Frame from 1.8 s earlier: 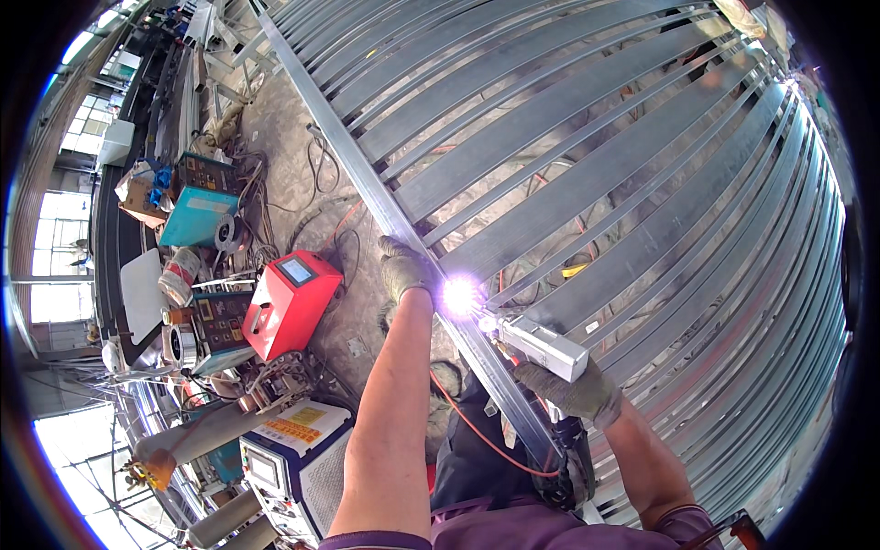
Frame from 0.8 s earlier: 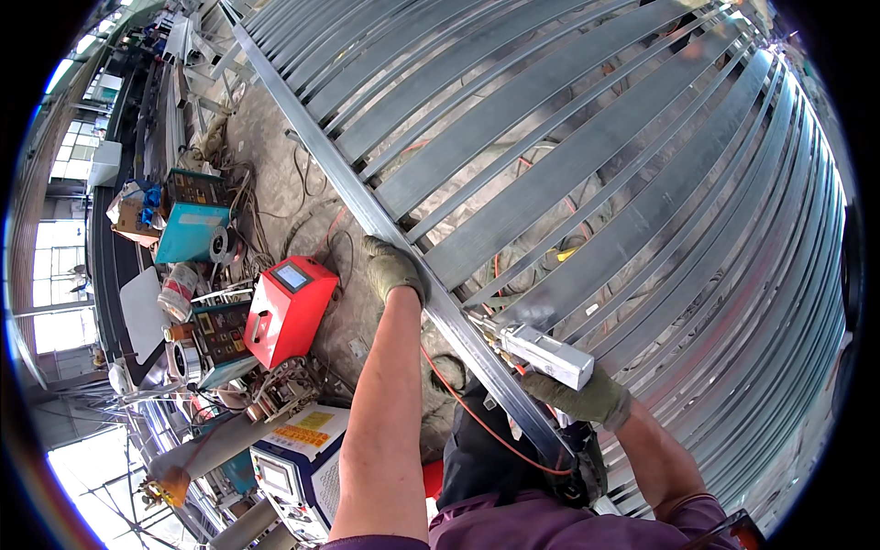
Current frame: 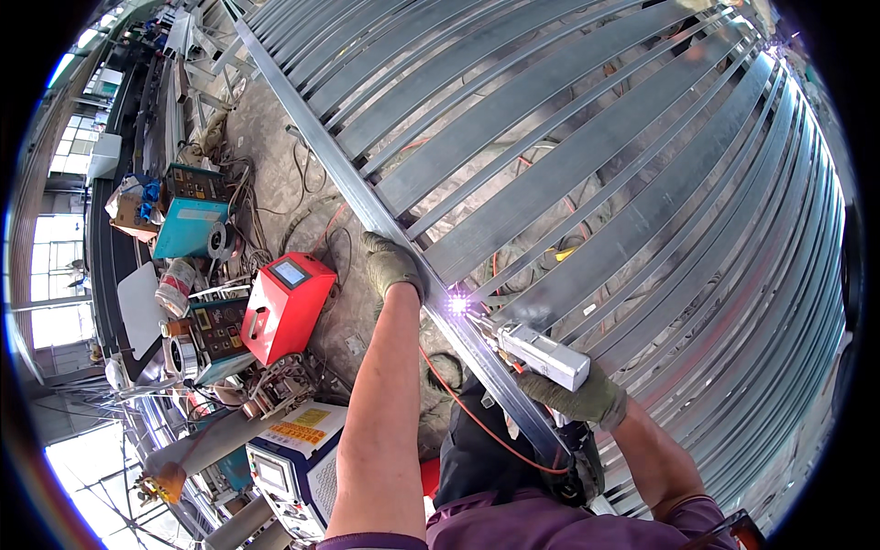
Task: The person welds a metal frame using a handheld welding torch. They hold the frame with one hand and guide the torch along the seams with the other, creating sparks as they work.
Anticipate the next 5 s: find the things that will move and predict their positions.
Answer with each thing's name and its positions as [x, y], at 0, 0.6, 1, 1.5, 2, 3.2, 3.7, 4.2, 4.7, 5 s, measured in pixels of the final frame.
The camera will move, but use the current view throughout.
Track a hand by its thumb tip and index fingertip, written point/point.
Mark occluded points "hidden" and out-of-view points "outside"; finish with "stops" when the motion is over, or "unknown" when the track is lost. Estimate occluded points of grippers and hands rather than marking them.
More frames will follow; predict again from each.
silver handheld welding torch: [539, 353] [543, 357] [544, 359] [545, 362] [571, 371] [553, 376] [557, 378] [559, 382] stops
right hand: [527, 389]/[519, 360] [532, 394]/[522, 371] [532, 396]/[525, 370] [531, 399]/[527, 372] [555, 407]/[551, 379] [542, 412]/[538, 384] [544, 413]/[540, 385] [546, 417]/[541, 389] stops

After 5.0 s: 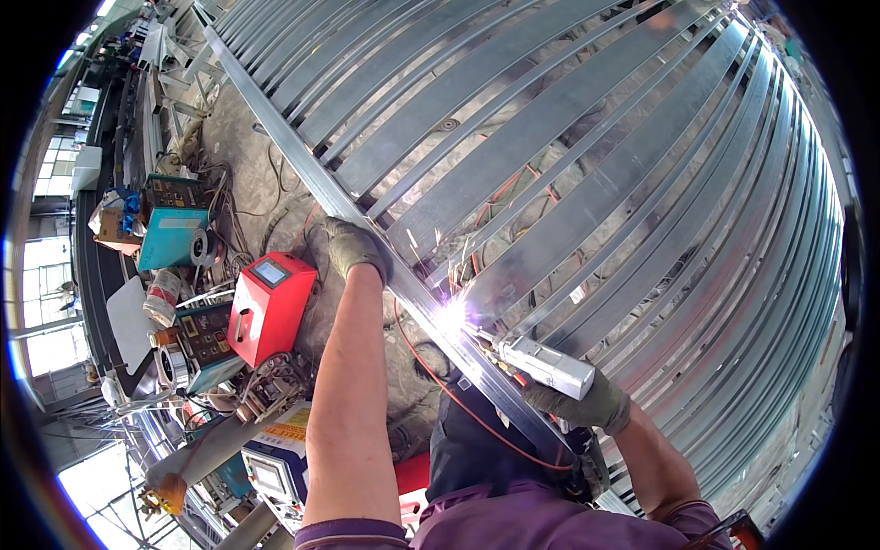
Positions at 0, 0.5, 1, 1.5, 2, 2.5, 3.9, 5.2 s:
silver handheld welding torch: [542, 363] [544, 368] [545, 371] [549, 374] [553, 376] [553, 379] [596, 411] [577, 381]
left hand: [325, 216]/[349, 226] [325, 215]/[352, 225] [326, 217]/[352, 223] [324, 215]/[352, 222] [324, 217]/[352, 223] [322, 217]/[350, 221] [342, 203]/[358, 201] [387, 297]/[406, 313]
right hand: [531, 401]/[526, 371] [533, 404]/[527, 374] [535, 407]/[528, 377] [539, 409]/[532, 380] [540, 411]/[536, 384] [543, 413]/[537, 385] [572, 440]/[576, 420] [568, 415]/[560, 386]

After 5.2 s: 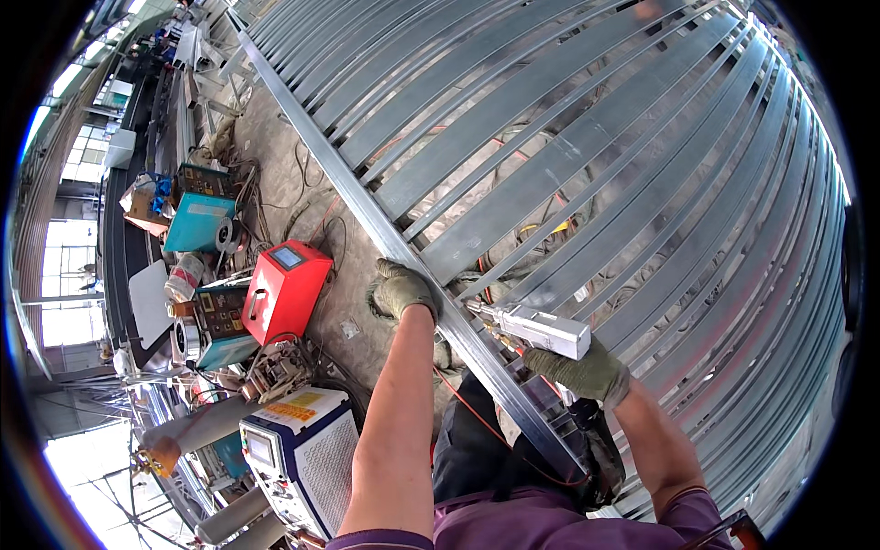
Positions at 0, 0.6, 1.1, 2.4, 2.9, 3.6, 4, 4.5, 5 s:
silver handheld welding torch: [540, 330] [531, 332] [530, 334] [538, 339] [549, 344] [552, 354] stops
right hand: [529, 363]/[525, 337] [520, 367]/[517, 341] [519, 369]/[517, 345] [527, 372]/[523, 350] [537, 378]/[534, 355] [540, 386]/[536, 362] [539, 392]/[533, 366] stops

